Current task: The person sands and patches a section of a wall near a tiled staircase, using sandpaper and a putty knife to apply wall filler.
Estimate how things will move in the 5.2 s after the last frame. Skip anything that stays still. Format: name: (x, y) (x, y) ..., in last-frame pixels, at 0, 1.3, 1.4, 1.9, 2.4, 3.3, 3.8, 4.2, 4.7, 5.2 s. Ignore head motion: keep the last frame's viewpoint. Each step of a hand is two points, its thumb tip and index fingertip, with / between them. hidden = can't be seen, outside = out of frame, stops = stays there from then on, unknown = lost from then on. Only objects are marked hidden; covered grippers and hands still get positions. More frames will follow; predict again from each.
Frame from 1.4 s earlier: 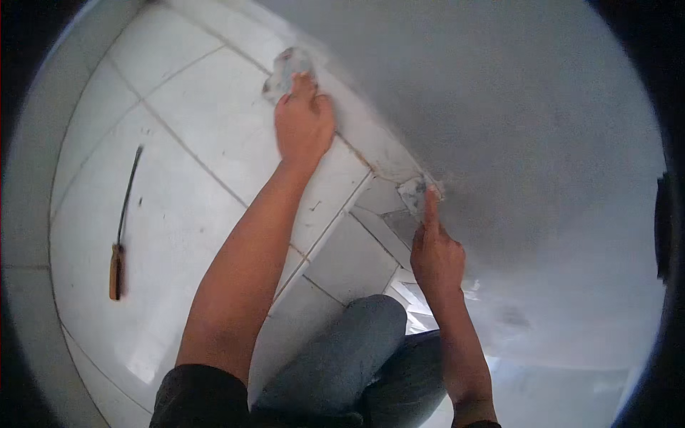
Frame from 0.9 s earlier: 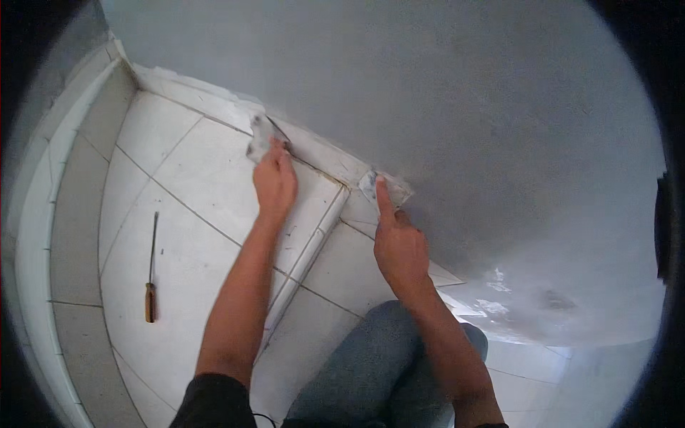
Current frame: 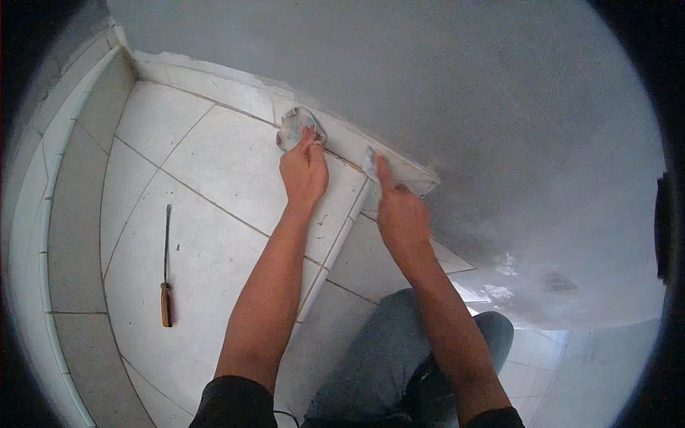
metal putty knife with wooden handle: (382, 185) (367, 185) (378, 190) (359, 178) (336, 160) (327, 160) (331, 164) (324, 160) (310, 147) (431, 234)
worn sandpaper piece with blue print: (301, 129) (297, 131) (296, 131) (297, 131) (275, 127) (272, 130) (273, 131) (273, 130) (272, 129) (312, 148)
left hand: (314, 144)/(311, 131) (303, 149)/(303, 135) (304, 149)/(304, 134) (304, 146)/(303, 125) (284, 146)/(280, 130) (288, 148)/(284, 132) (287, 149)/(286, 133) (287, 150)/(288, 134) (288, 150)/(288, 137) (341, 150)/(324, 141)
right hand: (392, 201)/(387, 158) (373, 194)/(368, 180) (376, 194)/(371, 180) (365, 181)/(362, 166) (337, 166)/(334, 153) (335, 171)/(334, 162) (332, 170)/(332, 156) (326, 165)/(324, 153) (318, 152)/(319, 138) (434, 245)/(421, 229)

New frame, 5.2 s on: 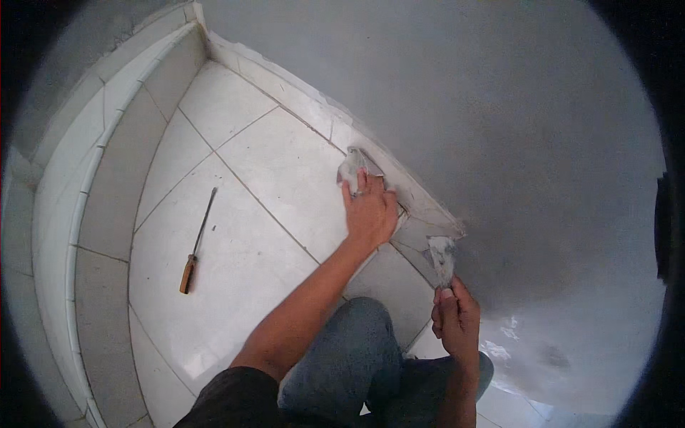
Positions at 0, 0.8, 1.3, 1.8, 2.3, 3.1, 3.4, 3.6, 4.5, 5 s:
metal putty knife with wooden handle: (444, 280) (442, 282) (405, 216) (377, 181) (386, 187) (368, 183) (369, 179) (394, 200) (373, 186) (375, 186)
worn sandpaper piece with blue print: (360, 171) (358, 166) (290, 142) (303, 148) stops
left hand: (385, 181)/(372, 167) (367, 202)/(366, 174) (292, 150)/(288, 150) stops
right hand: (443, 291)/(437, 273) (436, 291)/(441, 268) (400, 215)/(394, 206) (372, 182)/(385, 172) (374, 187)/(389, 178) (366, 182)/(380, 168) (366, 183)/(379, 173) (381, 198)/(391, 191) (363, 177)/(374, 176) (364, 176)/(375, 174)

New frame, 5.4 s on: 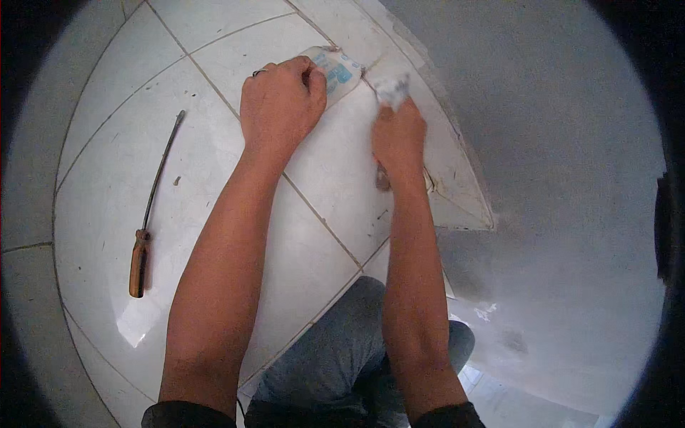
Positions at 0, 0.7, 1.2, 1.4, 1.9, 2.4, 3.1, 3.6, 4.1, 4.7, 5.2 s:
metal putty knife with wooden handle: (391, 118) (399, 138) (406, 140) (408, 135) (405, 131) (452, 109) (409, 77) (413, 66) (482, 244) (410, 193) (343, 117)
left hand: (321, 70)/(306, 71) (320, 70)/(306, 73) (320, 70)/(306, 72) (319, 70)/(307, 73) (317, 71)/(307, 76) (322, 73)/(311, 72) (322, 66)/(316, 70) (327, 69)/(321, 71) (320, 66)/(310, 64) (415, 174)/(409, 183) (369, 100)/(358, 107)
right hand: (389, 115)/(400, 111) (400, 127)/(403, 137) (399, 122)/(404, 132) (405, 123)/(412, 126) (402, 119)/(407, 126) (468, 112)/(448, 90) (396, 71)/(401, 71) (393, 70)/(400, 68) (462, 239)/(486, 182) (401, 196)/(412, 169) (374, 204)/(366, 182)

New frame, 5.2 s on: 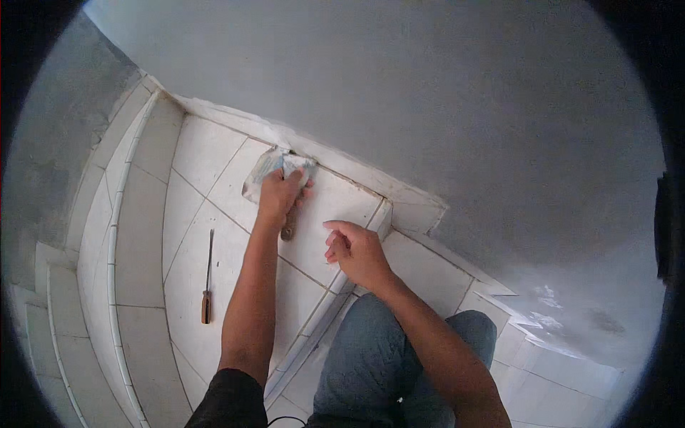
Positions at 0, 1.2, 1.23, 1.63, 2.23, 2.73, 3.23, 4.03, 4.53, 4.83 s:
metal putty knife with wooden handle: (294, 190) (338, 199) (335, 202) (357, 193) (340, 181) (338, 181) (339, 174) (304, 142) (301, 134) (300, 140)
left hand: (302, 169)/(304, 176) (329, 176)/(335, 177) (333, 179)/(338, 179) (351, 193)/(339, 172) (343, 184)/(330, 164) (342, 184)/(313, 159) (333, 180)/(332, 165) (359, 183)/(322, 152) (363, 181)/(325, 149) (363, 184)/(331, 154)
right hand: (336, 238)/(326, 225) (348, 243)/(341, 212) (349, 246)/(342, 208) (362, 212)/(364, 195) (335, 196)/(344, 178) (330, 195)/(342, 173) (334, 181)/(344, 162) (292, 142)/(296, 135) (283, 138)/(287, 130) (281, 139)/(284, 132)

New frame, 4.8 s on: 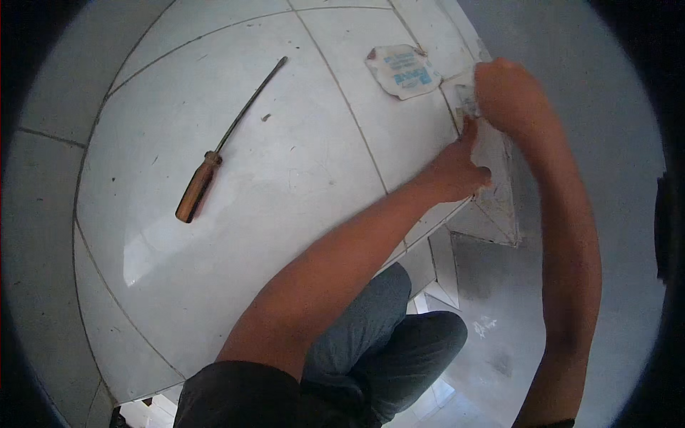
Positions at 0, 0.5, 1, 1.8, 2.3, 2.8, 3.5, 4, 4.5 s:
metal putty knife with wooden handle: (482, 97) (486, 96) (499, 112) (496, 127) (488, 175) (527, 226) (532, 258) (535, 270) (536, 281)
worn sandpaper piece with blue print: (404, 72) (404, 72) (404, 72) (404, 72) (404, 72) (398, 60) (449, 149) (438, 114) (427, 109)
left hand: (486, 180)/(464, 120) (486, 178)/(465, 123) (483, 173)/(474, 136) (479, 167)/(469, 121) (470, 174)/(472, 143) (427, 98)/(427, 67) (481, 156)/(468, 133) (466, 130)/(451, 114) (451, 140)/(443, 106)
right hand: (489, 86)/(489, 82) (487, 85)/(486, 78) (506, 105)/(505, 94) (493, 120)/(503, 118) (500, 207)/(505, 195) (539, 261)/(532, 254) (539, 290)/(531, 281) (539, 298)/(533, 289) (517, 307)/(518, 272)

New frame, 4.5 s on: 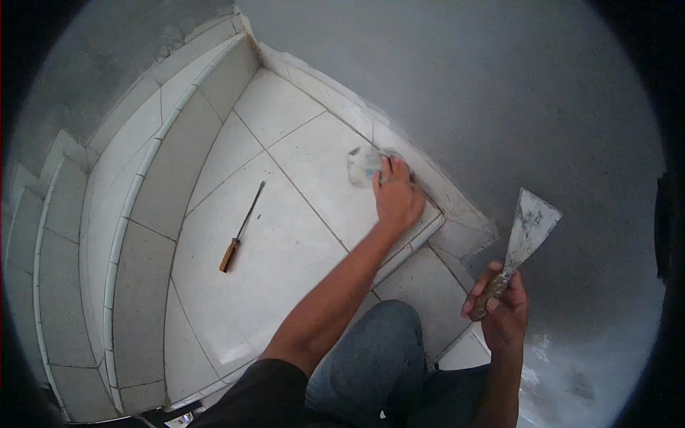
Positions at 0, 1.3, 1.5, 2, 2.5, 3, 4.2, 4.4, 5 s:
metal putty knife with wooden handle: (515, 259) (508, 255) (505, 264) (521, 272) (519, 272) (505, 264) (411, 183) (409, 187) (406, 186)
worn sandpaper piece with blue print: (376, 167) (395, 171) (373, 139) (374, 142) (367, 155) (373, 165) (350, 144) stops
left hand: (410, 179)/(393, 156) (424, 169)/(405, 145) (404, 144)/(387, 129) (403, 146)/(388, 132) (404, 146)/(389, 144) (412, 173)/(393, 151) (405, 167)/(375, 138) stops
right hand: (492, 298)/(490, 260) (484, 294)/(486, 266) (488, 296)/(491, 270) (523, 280)/(506, 261) (520, 280)/(503, 264) (506, 272)/(491, 254) (405, 189)/(405, 177) (403, 192)/(401, 181) (401, 193)/(398, 181)

